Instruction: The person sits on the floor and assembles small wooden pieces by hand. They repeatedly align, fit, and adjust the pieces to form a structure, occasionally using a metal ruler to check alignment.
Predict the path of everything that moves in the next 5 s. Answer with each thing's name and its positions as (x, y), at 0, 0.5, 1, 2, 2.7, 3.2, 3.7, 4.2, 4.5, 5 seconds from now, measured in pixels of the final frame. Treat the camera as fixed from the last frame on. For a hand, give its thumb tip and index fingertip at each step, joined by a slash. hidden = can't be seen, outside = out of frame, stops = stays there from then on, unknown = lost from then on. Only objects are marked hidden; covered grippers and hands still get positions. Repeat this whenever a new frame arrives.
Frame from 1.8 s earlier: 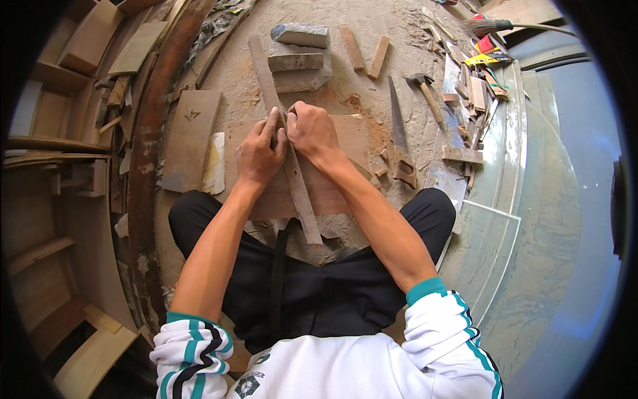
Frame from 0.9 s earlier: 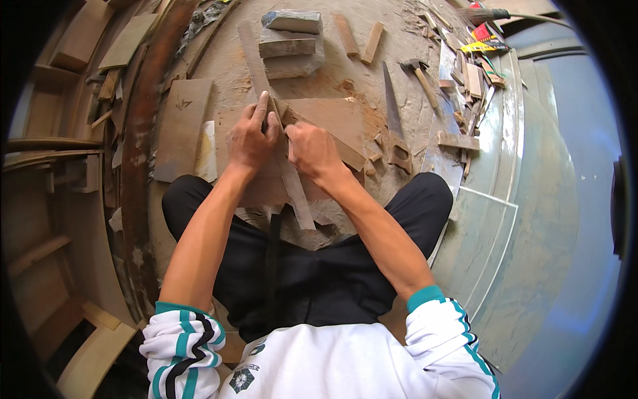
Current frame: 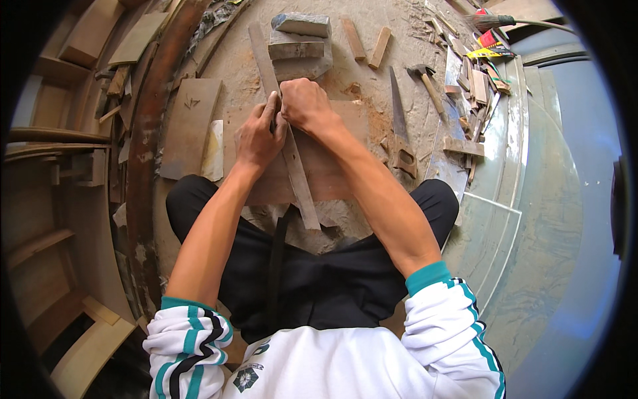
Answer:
long thin wooden strip: (284, 127) (284, 125) (285, 128) (285, 127) (284, 128) (288, 126) (276, 127) (354, 97) (364, 102) (350, 101)
left hand: (281, 116)/(275, 93) (283, 116)/(277, 93) (281, 115)/(276, 92) (279, 114)/(275, 92) (282, 116)/(276, 92) (282, 112)/(278, 91) (269, 113)/(262, 95) (276, 103)/(266, 95) (293, 114)/(284, 101) (290, 110)/(285, 114)
right hand: (283, 103)/(288, 100) (285, 113)/(291, 111) (287, 102)/(293, 100) (295, 100)/(298, 101) (279, 101)/(286, 101) (312, 151)/(310, 149) (289, 182)/(300, 164) (347, 146)/(363, 135) (356, 144)/(372, 134) (345, 146)/(358, 135)

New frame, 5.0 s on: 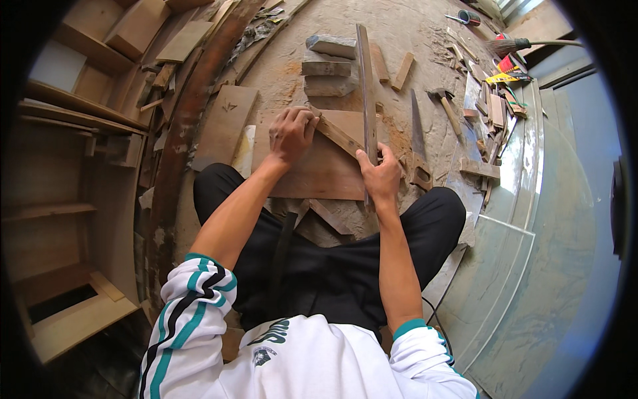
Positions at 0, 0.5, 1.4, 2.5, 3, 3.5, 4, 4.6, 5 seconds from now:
long thin wooden strip: (369, 112) (358, 111) (309, 130) (299, 125) (300, 126) (301, 126) (304, 134) stops
small metal nail: hidden hidden (332, 166) (329, 167) (331, 177) (327, 178) (321, 177) (323, 173) (325, 170)
left hand: (316, 117)/(311, 120) (316, 113)/(302, 110) (306, 111)/(294, 96) (294, 121)/(281, 100) (296, 123)/(282, 102) (298, 121)/(285, 100) (299, 118)/(287, 99) (302, 115)/(291, 95) (303, 114)/(292, 94)
right hand: (362, 151)/(375, 143) (353, 156)/(371, 148) (309, 183)/(328, 163) (316, 189)/(326, 170) (317, 200)/(327, 180) (315, 200)/(325, 182) (310, 195)/(321, 184) (312, 190)/(324, 184) (315, 187)/(324, 176)

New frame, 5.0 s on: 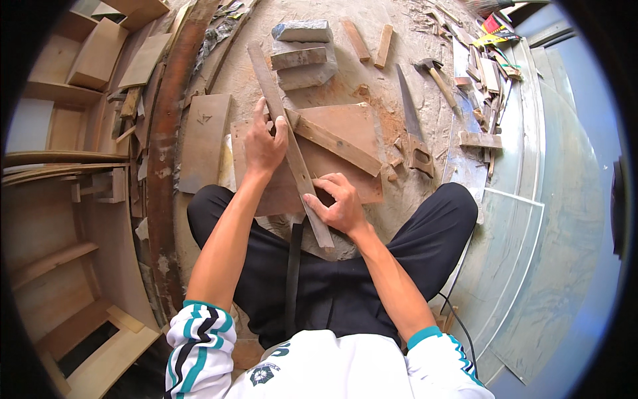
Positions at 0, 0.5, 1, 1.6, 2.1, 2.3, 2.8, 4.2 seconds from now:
right hand: (307, 198)/(316, 184) (309, 196)/(316, 179) (313, 193)/(317, 178) (312, 195)/(316, 179) (312, 195)/(316, 179) (313, 196)/(317, 180) (314, 198)/(318, 181) (290, 114)/(297, 111)

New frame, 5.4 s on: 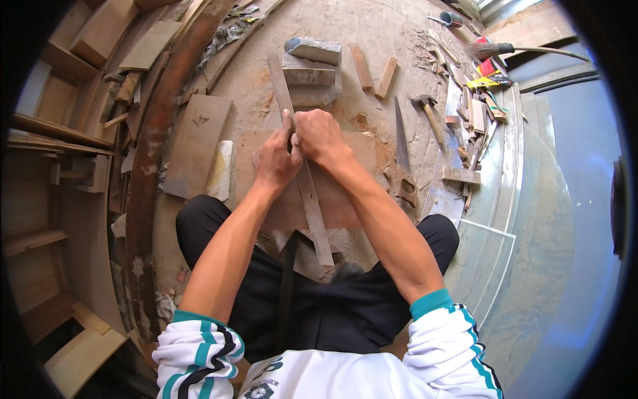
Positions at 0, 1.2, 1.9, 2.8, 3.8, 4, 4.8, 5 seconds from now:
long thin wooden strip: (302, 162) (289, 155) (381, 145) (372, 137) (352, 142) (344, 141) (357, 132) (347, 132)
angle-cut wooden block with a knot: hidden hidden (270, 174) (309, 181) (300, 265) (297, 262) (263, 169) (262, 172)
left hand: (295, 139)/(286, 112) (279, 137)/(263, 110) (299, 121)/(293, 117) (347, 194)/(320, 174) (288, 205)/(325, 208) (282, 204)/(311, 201) (272, 132)/(266, 120) (272, 136)/(266, 124)
right hand: (297, 129)/(300, 129) (311, 209)/(319, 193) (381, 201)/(399, 178) (370, 190)/(386, 171) (354, 186)/(370, 166) (349, 188)/(364, 167) (359, 178)/(374, 159) (352, 180)/(366, 160)

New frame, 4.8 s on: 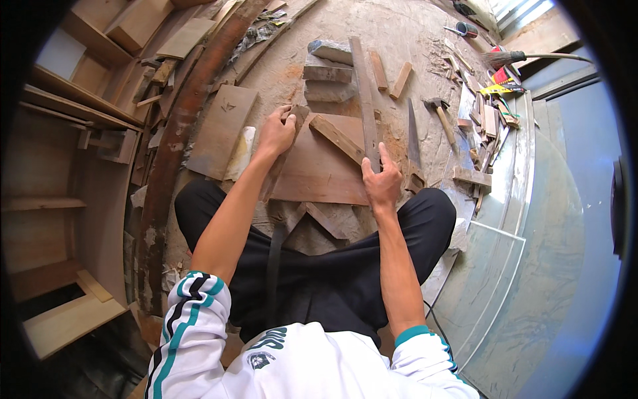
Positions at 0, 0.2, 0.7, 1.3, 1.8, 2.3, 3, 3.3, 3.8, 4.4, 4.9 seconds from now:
long thin wooden strip: (368, 118) (359, 117) (344, 124) (331, 131) (331, 138) stops
angle-cut wooden block with a knot: (282, 150) (281, 153) (276, 158) (271, 165) (272, 167) (279, 157) stops
left hand: (292, 114)/(288, 105) (292, 119)/(287, 110) (311, 127)/(306, 115) (317, 129)/(311, 117) (332, 136)/(313, 117) (331, 139)/(312, 127) (330, 145)/(329, 156) (330, 146)/(329, 157) (328, 145)/(329, 158) (330, 143)/(337, 160) (331, 144)/(338, 161)
right hand: (368, 159)/(383, 145) (361, 161)/(376, 145) (348, 171)/(363, 153) (331, 182)/(347, 162) (336, 170)/(350, 152) (327, 122)/(331, 103) (328, 125)/(333, 107) (324, 126)/(330, 108) (321, 127)/(327, 107) (334, 115)/(330, 105) (330, 121)/(331, 106)

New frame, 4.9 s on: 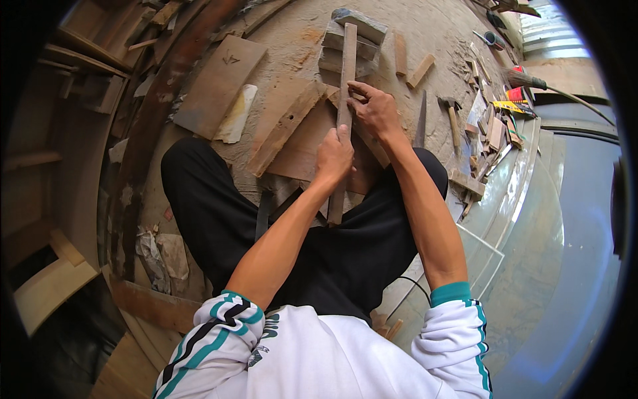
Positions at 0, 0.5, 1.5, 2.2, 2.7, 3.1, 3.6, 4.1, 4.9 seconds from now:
long thin wooden strip: (344, 122) (342, 121) (342, 121) (343, 121) (347, 121) (373, 125) (363, 83) (358, 84) (356, 86)
left hand: (344, 124)/(346, 142) (341, 124)/(343, 142) (342, 124)/(343, 141) (343, 124)/(344, 141) (347, 123)/(348, 143) (361, 133)/(350, 131) (306, 115)/(298, 89) (317, 117)/(318, 91) (317, 115)/(316, 88)
right hand: (347, 99)/(350, 83) (346, 100)/(347, 83) (336, 97)/(334, 92) (347, 64)/(346, 61) (380, 101)/(377, 101) (369, 106)/(377, 111) (351, 121)/(367, 109) stops

